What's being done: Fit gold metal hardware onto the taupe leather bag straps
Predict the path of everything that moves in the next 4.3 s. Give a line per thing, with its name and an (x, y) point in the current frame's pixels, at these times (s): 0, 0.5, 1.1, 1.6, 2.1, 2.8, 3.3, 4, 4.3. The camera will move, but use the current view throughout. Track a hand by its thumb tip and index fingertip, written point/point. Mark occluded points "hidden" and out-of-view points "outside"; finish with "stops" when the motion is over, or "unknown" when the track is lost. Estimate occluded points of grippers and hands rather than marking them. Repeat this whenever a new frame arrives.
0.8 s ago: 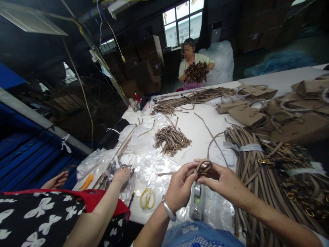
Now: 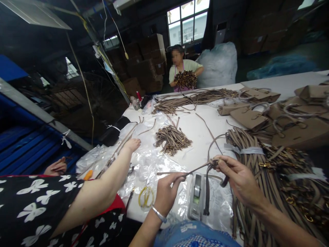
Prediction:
taupe leather strap with gold buckle: (214, 163) (206, 172) (187, 186) (180, 181) (179, 182) (176, 181) (181, 190) (182, 194) (178, 194)
left hand: (182, 178)/(187, 175) (193, 175)/(189, 160) (161, 170)/(166, 166) (154, 165)/(158, 160) (157, 164)/(159, 159) (156, 166)/(161, 161) (176, 179)/(179, 173) (177, 187)/(180, 183) (171, 181)/(174, 179)
right hand: (219, 162)/(216, 157) (212, 178)/(207, 170) (200, 190)/(205, 202) (193, 198)/(186, 186) (189, 188)/(191, 202) (184, 191)/(186, 203) unknown

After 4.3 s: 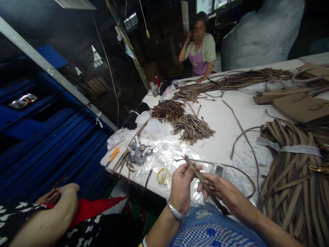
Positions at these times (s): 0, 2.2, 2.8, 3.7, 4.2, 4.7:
taupe leather strap with gold buckle: (202, 180) (159, 129) (129, 129) hidden hidden hidden
long taupe leather strap: (257, 165) hidden hidden (256, 164) (250, 159) (244, 188)
left hand: (194, 166)/(197, 165) (140, 168)/(141, 167) (123, 135)/(128, 135) (199, 164)/(200, 163) (258, 168)/(258, 165) (205, 186)/(210, 191)

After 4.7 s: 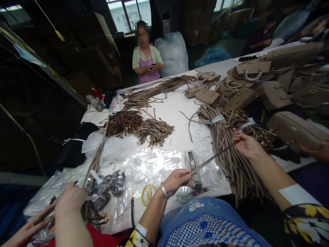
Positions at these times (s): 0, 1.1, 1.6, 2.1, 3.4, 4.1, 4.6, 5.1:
long taupe leather strap: (213, 158) (207, 177) (209, 178) (192, 189) (206, 150) (200, 166) (205, 171) (210, 178)
short taupe strap with gold buckle: hidden hidden hidden hidden (184, 132) (172, 153) (189, 169) (189, 161)
left hand: (193, 175)/(196, 176) (172, 130)/(174, 129) (145, 131)/(146, 132) (174, 142)/(176, 147) (186, 128)/(187, 127) (155, 134)/(161, 134) (200, 169)/(202, 163) (191, 161)/(193, 158)

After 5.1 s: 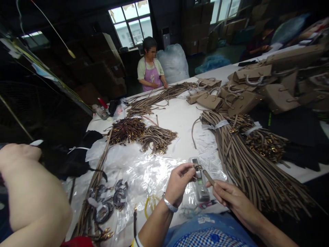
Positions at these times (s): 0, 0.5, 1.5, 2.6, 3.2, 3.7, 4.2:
long taupe leather strap: (217, 189) (215, 185) (215, 184) (224, 175) (222, 175) (223, 178) (221, 183)
short taupe strap with gold buckle: (193, 169) (193, 171) (196, 174) (207, 180) (208, 177) (207, 177) (203, 179)
left hand: (196, 169)/(197, 166) (196, 169)/(198, 165) (196, 167)/(203, 165) (216, 182)/(216, 180) (214, 175)/(215, 173) (217, 177)/(217, 176) (219, 182)/(215, 178)
right hand: (212, 183)/(208, 188) (212, 180)/(206, 173) (212, 177)/(209, 188) (255, 151)/(237, 150) (224, 171)/(216, 172) (220, 176)/(213, 173) (218, 186)/(207, 175)

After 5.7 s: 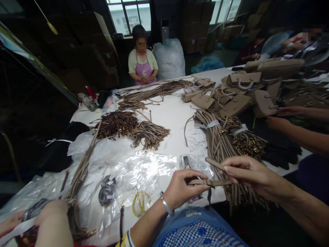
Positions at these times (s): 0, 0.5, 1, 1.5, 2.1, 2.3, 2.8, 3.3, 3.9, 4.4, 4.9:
long taupe leather strap: (218, 183) (214, 181) (210, 178) (208, 182) (207, 187) (207, 190) (204, 183) (204, 176) (204, 174) (194, 174) (190, 169)
short taupe strap with gold buckle: (197, 182) (196, 180) (193, 178) (194, 181) (194, 185) (194, 188) (191, 183) (187, 176) (185, 184) (176, 176) (176, 179)
left hand: (211, 189)/(209, 179) (209, 185)/(206, 176) (205, 184)/(201, 174) (206, 186)/(203, 178) (206, 191)/(202, 183) (207, 196)/(202, 187) (202, 187)/(197, 178) (192, 172)/(188, 170) (192, 182)/(191, 181) (159, 171)/(160, 173) (177, 177)/(176, 172)
right hand: (223, 169)/(222, 178) (219, 177)/(234, 191) (212, 176)/(224, 190) (209, 181)/(214, 193) (208, 186)/(211, 200) (207, 188)/(213, 203) (201, 179)/(207, 190) (194, 179)/(191, 166) (197, 181)/(196, 179) (199, 179)/(197, 171) (192, 173)/(190, 166)

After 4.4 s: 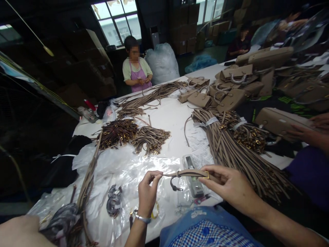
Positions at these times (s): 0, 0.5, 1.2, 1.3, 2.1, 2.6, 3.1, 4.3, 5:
long taupe leather strap: (195, 174) (192, 169) (190, 172) (191, 172) (193, 174) (192, 170) (193, 173) (208, 177) (207, 168)
short taupe strap with gold buckle: (178, 178) (179, 181) (177, 176) (178, 175) (182, 176) (183, 174) (186, 175) (200, 172) (199, 167)
left hand: (162, 175)/(162, 177) (179, 179)/(178, 173) (182, 175)/(182, 172) (187, 178)/(185, 171) (192, 177)/(191, 174) (193, 173)/(192, 170) (190, 176)/(192, 169) (200, 165)/(193, 166) (201, 162)/(196, 158)
right hand: (200, 178)/(198, 171) (193, 172)/(191, 166) (193, 174)/(189, 172) (192, 174)/(190, 173) (198, 176)/(195, 170) (199, 173)/(194, 166) (196, 174)/(187, 168) (207, 169)/(203, 162) (207, 161)/(208, 154)

